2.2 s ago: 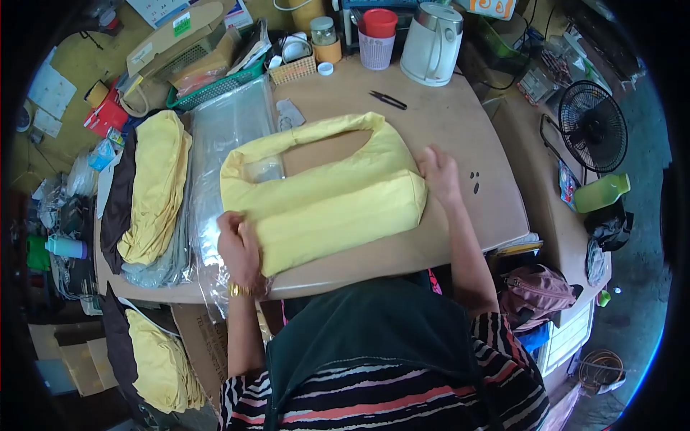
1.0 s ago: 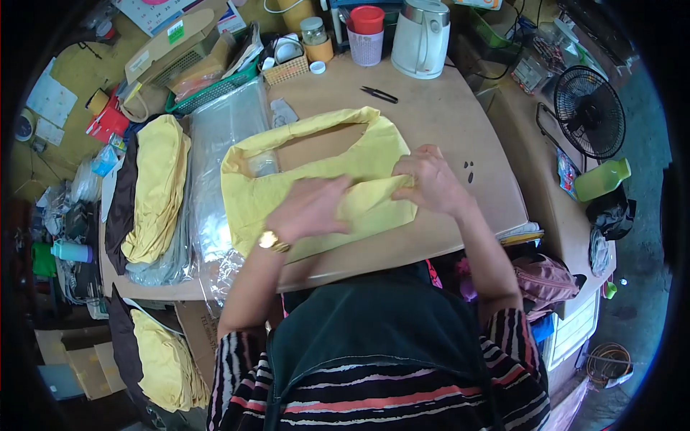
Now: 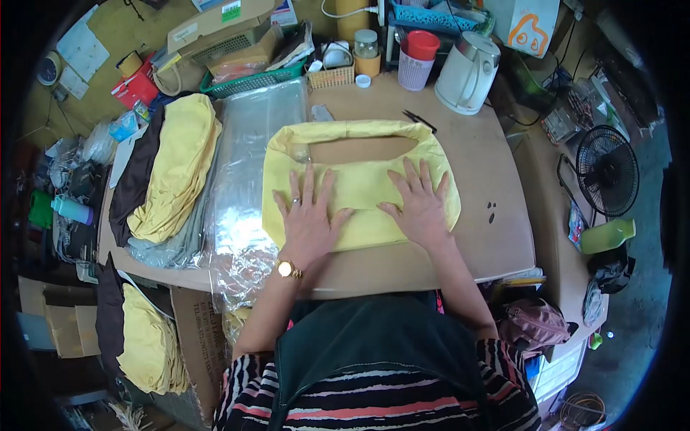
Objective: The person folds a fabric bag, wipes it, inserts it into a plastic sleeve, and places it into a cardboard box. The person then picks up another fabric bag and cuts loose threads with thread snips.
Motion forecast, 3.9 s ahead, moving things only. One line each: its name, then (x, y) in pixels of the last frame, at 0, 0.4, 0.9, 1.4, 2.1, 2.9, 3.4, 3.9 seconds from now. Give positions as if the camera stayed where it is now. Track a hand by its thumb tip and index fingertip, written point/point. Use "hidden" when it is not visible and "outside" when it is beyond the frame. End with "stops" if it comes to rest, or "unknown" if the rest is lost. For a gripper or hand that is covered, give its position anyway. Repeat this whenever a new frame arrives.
yellow fabric shoulder bag: (361, 199) (363, 221) (364, 219) (354, 229) (351, 229) stops
small grey wiping cloth: (321, 112) (321, 112) (321, 112) (318, 116) (367, 189) (345, 195) hidden hidden
left hand: (346, 215)/(327, 176) (329, 245)/(307, 208) (354, 227)/(333, 182) (384, 257)/(382, 218) (383, 256)/(364, 215) stops
right hand: (386, 201)/(396, 172) (401, 234)/(417, 199) (405, 164)/(413, 146) (315, 127)/(307, 122) (376, 206)/(368, 203) (354, 199)/(353, 197) (356, 201)/(356, 199) (362, 184)/(362, 180)

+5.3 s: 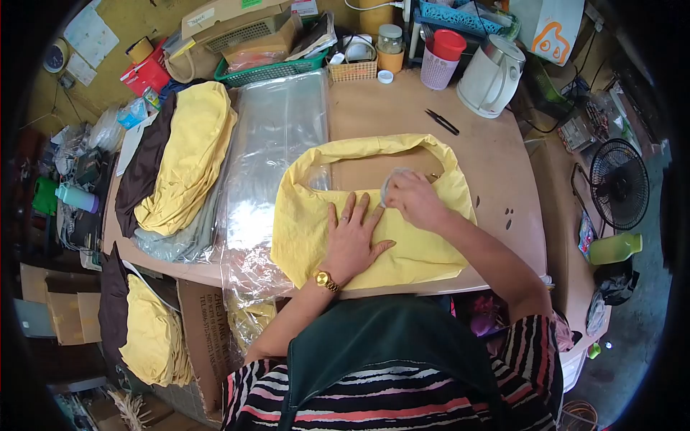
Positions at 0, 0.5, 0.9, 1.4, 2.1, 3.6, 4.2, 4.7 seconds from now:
yellow fabric shoulder bag: (373, 226) (372, 225) (372, 225) (383, 233) (380, 240) (397, 222) (393, 225) (387, 219)
small grey wiping cloth: (388, 187) (398, 166) (388, 165) (396, 173) (373, 194) (364, 95) stops
left hand: (392, 243)/(381, 205) (393, 245)/(380, 207) (392, 245)/(379, 207) (376, 233)/(374, 210) (374, 244)/(374, 219) (315, 266)/(315, 250) (355, 254)/(344, 215) (273, 172)/(301, 162)
right hand: (391, 197)/(394, 198) (378, 196)/(376, 197) (378, 195)/(376, 196) (402, 177)/(399, 167) (381, 205)/(379, 205) (486, 244)/(488, 242) (431, 240)/(448, 205) (486, 169)/(448, 166)

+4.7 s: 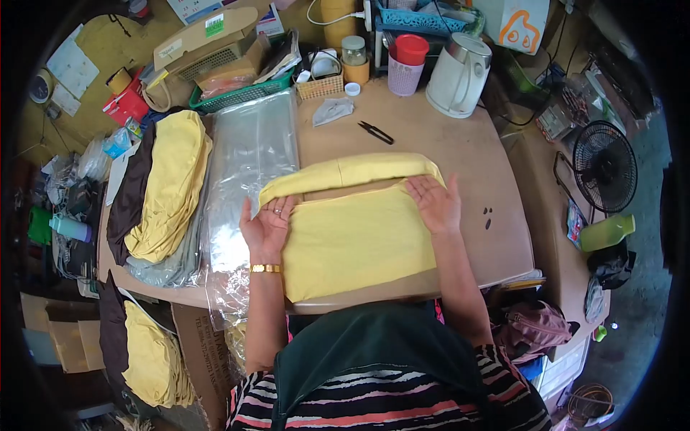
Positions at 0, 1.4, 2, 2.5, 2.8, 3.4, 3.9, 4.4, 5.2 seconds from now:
yellow fabric shoulder bag: (356, 233) (375, 236) (381, 229) (368, 218) (366, 224) (372, 229) (347, 241) (347, 241) (367, 222)
clear plastic sleeve: hidden hidden hidden hidden hidden (245, 220) (223, 225) (220, 221) (239, 209)
left hand: (246, 197)/(273, 184) (441, 201)/(445, 173) (363, 302)/(363, 258) (361, 294)/(357, 251) (315, 277)/(319, 267) (245, 283)/(237, 270) (231, 297)/(225, 287) (252, 283)/(261, 262) (250, 282)/(258, 260)
right hand: (457, 172)/(419, 172) (398, 247)/(415, 212) (426, 233)/(432, 200) (298, 224)/(290, 198) (421, 224)/(424, 197) (420, 236)/(427, 205) (222, 260)/(218, 252) (257, 266)/(245, 248) (361, 230)/(363, 207)

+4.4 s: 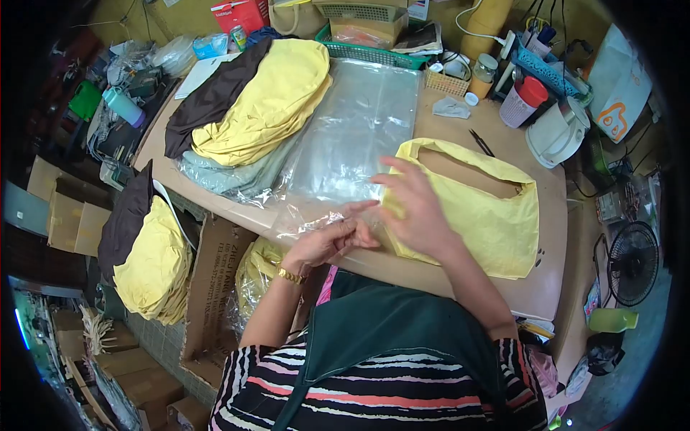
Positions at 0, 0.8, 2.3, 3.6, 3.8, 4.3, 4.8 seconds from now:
clear plastic sleeve: (347, 151) (361, 150) (355, 156) (346, 148) (347, 147) (300, 197) (185, 235)
left hand: (352, 223)/(368, 207) (338, 223)/(359, 205) (326, 146)/(322, 152) (300, 201)/(305, 193) (303, 203)/(308, 197) (224, 246)/(236, 241) (253, 239)/(250, 209)
right hand: (379, 207)/(379, 184) (451, 219)/(462, 201) (417, 234)/(411, 222) (294, 199)/(295, 178) (299, 207)/(300, 184) (298, 185)/(300, 176) (318, 263)/(301, 242)

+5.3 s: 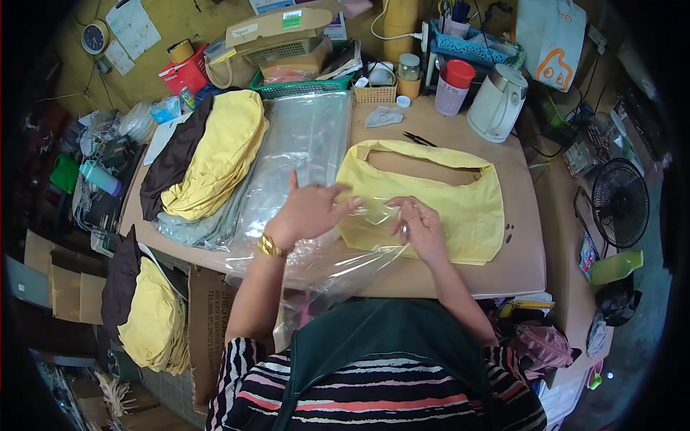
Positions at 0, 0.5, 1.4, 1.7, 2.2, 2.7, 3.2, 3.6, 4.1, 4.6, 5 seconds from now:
clear plastic sleeve: (340, 259) (393, 254) (380, 250) (382, 255) (376, 250) (372, 253) (386, 250) (374, 250) (373, 251) (368, 252) (321, 259)
left hand: (350, 210)/(340, 193) (378, 236)/(369, 217) (340, 186)/(349, 197) (354, 195)/(360, 224) (357, 207)/(358, 213) (340, 198)/(344, 214) (354, 200)/(364, 228) (352, 206)/(350, 206) (350, 205)/(353, 202) (356, 217)/(342, 233) (241, 157)/(253, 170)
right hand: (406, 202)/(390, 209) (420, 214)/(433, 183) (372, 215)/(380, 220) (350, 226)/(361, 229) (369, 205)/(373, 210) (371, 210)/(376, 217) (350, 221)/(367, 230) (369, 210)/(377, 217) (374, 206)/(376, 211) (384, 202)/(383, 209) (400, 253)/(402, 252)

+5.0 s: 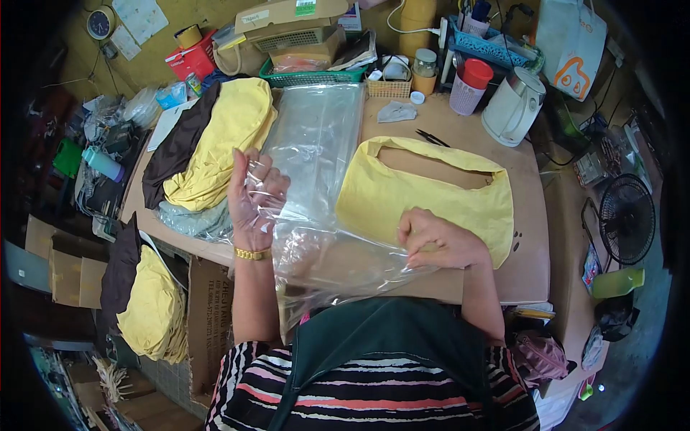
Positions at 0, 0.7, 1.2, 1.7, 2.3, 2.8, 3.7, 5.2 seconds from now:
clear plastic sleeve: (329, 264) (356, 261) (336, 255) (377, 240) (377, 253) (384, 248) (378, 225) (441, 168)
left hand: (247, 152)/(259, 167) (289, 227)/(301, 220) (278, 153)/(286, 166) (297, 183)/(315, 188) (312, 176)/(320, 182) (312, 176)/(324, 174) (300, 157)/(310, 177) (435, 237)/(416, 212)
right hand: (410, 261)/(412, 259) (484, 207)/(479, 217) (442, 234)/(443, 242) (481, 246)/(473, 250) (508, 236)/(494, 244) (453, 275)/(452, 275) (468, 263)/(456, 261) (481, 280)/(484, 252)

